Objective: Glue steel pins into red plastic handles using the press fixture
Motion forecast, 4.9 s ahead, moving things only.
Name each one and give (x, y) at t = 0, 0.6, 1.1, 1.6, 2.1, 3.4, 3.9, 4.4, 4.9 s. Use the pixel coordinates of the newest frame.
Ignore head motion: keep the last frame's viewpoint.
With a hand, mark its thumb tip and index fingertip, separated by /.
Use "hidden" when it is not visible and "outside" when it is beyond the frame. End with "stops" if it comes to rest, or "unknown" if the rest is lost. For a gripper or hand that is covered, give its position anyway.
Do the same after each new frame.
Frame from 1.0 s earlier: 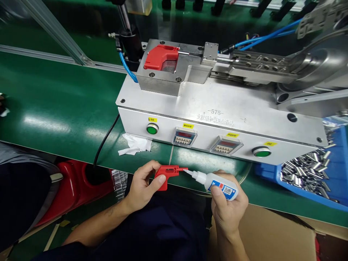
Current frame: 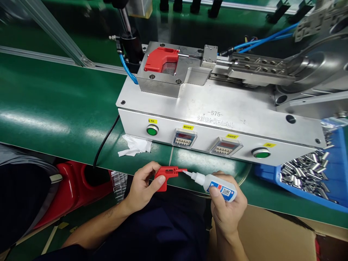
white glue bottle: (216, 186) (218, 182) (217, 181) (215, 181) (216, 185) (214, 181) (211, 177) stops
left hand: (165, 173)/(161, 179) (165, 173)/(163, 178) (165, 173)/(163, 178) (166, 173)/(163, 178) (165, 170)/(161, 177) (163, 169)/(161, 176) (162, 170)/(157, 172) (163, 171)/(160, 171) (168, 168)/(165, 175)
right hand: (209, 181)/(208, 184) (214, 180)/(209, 174) (213, 179)/(208, 172) (212, 180)/(206, 174) (211, 183)/(206, 174) (210, 184)/(210, 173) (234, 191)/(234, 180) (287, 164)/(283, 164) outside

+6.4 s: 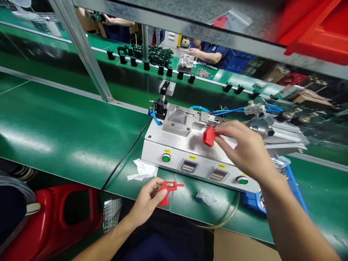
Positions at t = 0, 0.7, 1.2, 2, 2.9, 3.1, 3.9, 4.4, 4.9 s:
red plastic handle: (165, 191) (181, 112) (181, 111) (184, 111) (177, 102) (173, 103) (149, 169) (152, 168) (152, 169)
red plastic handle with steel tip: (209, 136) (218, 148) (217, 147) stops
white wiping tissue: (144, 170) (144, 170) (144, 170) (144, 170) (144, 170) (144, 170) (170, 183) stops
left hand: (167, 185)/(166, 187) (183, 109)/(182, 108) (183, 112)/(179, 106) (180, 112)/(177, 109) (176, 106)/(177, 99) (173, 105)/(172, 100) (150, 171)/(148, 168) (150, 170)/(150, 168) (151, 171)/(152, 168)
right hand: (217, 133)/(214, 132) (229, 156)/(225, 154) (229, 156)/(225, 155) (228, 157)/(224, 155) (202, 192)/(199, 190) (162, 193)/(155, 190) (170, 172)/(168, 174) (171, 174)/(172, 180) (171, 170)/(170, 169)

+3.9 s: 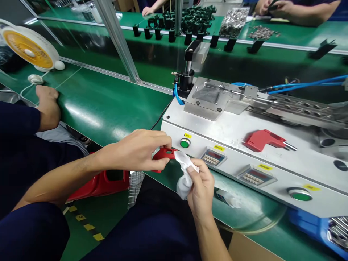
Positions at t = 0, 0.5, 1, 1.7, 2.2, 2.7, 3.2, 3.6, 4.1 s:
red plastic handle: (164, 154) (168, 154) (167, 155) (167, 155) (167, 156) (167, 156) (168, 157) (173, 164) (168, 151)
white wiping tissue: (185, 174) (186, 176) (186, 173) (187, 172) (187, 171) (187, 172) (188, 177) (197, 178) (190, 160)
left hand: (165, 156)/(163, 153) (165, 155)/(166, 154) (166, 156)/(167, 154) (167, 157)/(166, 155) (167, 158)/(166, 155) (167, 159)/(166, 156) (167, 157)/(170, 155) (172, 159)/(176, 156) (165, 149)/(171, 145)
right hand: (188, 162)/(186, 164) (188, 165)/(189, 172) (188, 160)/(188, 160) (187, 158)/(188, 158) (186, 158)/(188, 159) (188, 157)/(189, 159) (188, 164)/(187, 164) (200, 167)/(199, 166) (189, 153)/(186, 152)

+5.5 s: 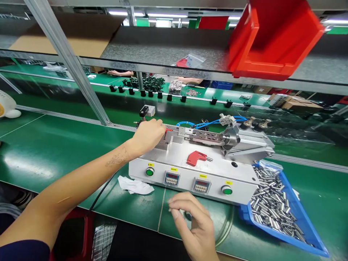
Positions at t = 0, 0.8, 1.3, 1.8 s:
red plastic handle: (166, 131) (157, 133) stops
left hand: (158, 130)/(158, 133) (150, 175)/(154, 177) (149, 169)/(147, 171) (182, 169)/(184, 164)
right hand: (174, 206)/(168, 209) (229, 192)/(225, 187) (226, 187)/(225, 185) (229, 214)/(227, 208)

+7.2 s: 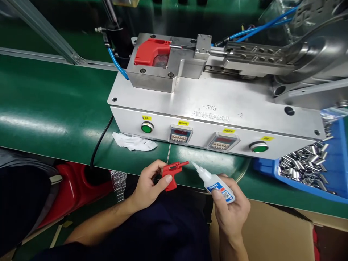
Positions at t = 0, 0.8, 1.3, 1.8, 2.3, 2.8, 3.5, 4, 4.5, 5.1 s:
red plastic handle: (171, 174) (170, 174) (170, 174) (170, 175) (169, 174) (163, 173) (163, 170) (165, 172) (172, 168) (168, 165)
white glue bottle: (216, 186) (211, 188) (211, 187) (211, 187) (212, 183) (201, 172) (208, 168) stops
steel pin: hidden hidden hidden hidden hidden hidden (313, 149) outside outside (182, 32)
left hand: (171, 173)/(169, 175) (170, 175)/(168, 175) (171, 175)/(168, 175) (171, 174)/(168, 175) (169, 174)/(167, 175) (164, 172)/(161, 170) (166, 172)/(159, 166) (166, 172)/(163, 167) (171, 167)/(170, 168) (167, 165)/(168, 167)
right hand: (211, 184)/(209, 183) (204, 183)/(204, 188) (204, 182)/(203, 186) (204, 182)/(203, 185) (207, 182)/(205, 181) (198, 173)/(200, 166) (311, 155)/(306, 149) outside outside (190, 29)/(182, 37)

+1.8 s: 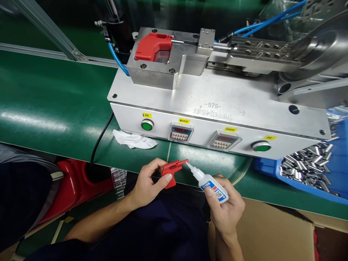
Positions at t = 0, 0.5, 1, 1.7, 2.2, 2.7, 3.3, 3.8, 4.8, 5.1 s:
red plastic handle: (151, 46) (151, 46) (151, 46) (151, 46) (151, 46) (151, 46) (151, 46) (151, 46) (188, 25) (234, 95)
red plastic handle: (170, 173) (169, 172) (163, 171) (163, 168) (165, 170) (172, 167) (168, 163) (168, 164) (159, 162) (117, 45)
white glue bottle: (211, 186) (212, 182) (202, 171) (209, 166) stops
steel pin: hidden hidden hidden (317, 149) outside outside (185, 25) (183, 22) hidden hidden
left hand: (171, 172)/(168, 173) (169, 172)/(167, 173) (164, 170)/(161, 168) (166, 170)/(159, 164) (166, 170)/(163, 165) (171, 165)/(170, 166) (167, 163)/(168, 165) (168, 166)/(167, 166) (156, 163)/(161, 160) (103, 38)/(120, 24)
right hand: (205, 181)/(203, 183) (207, 180)/(205, 179) (199, 172)/(201, 165) (315, 155)/(310, 149) outside outside (192, 22)/(184, 31) (189, 23)/(182, 33) (208, 18)/(206, 18) (247, 95)/(243, 92)

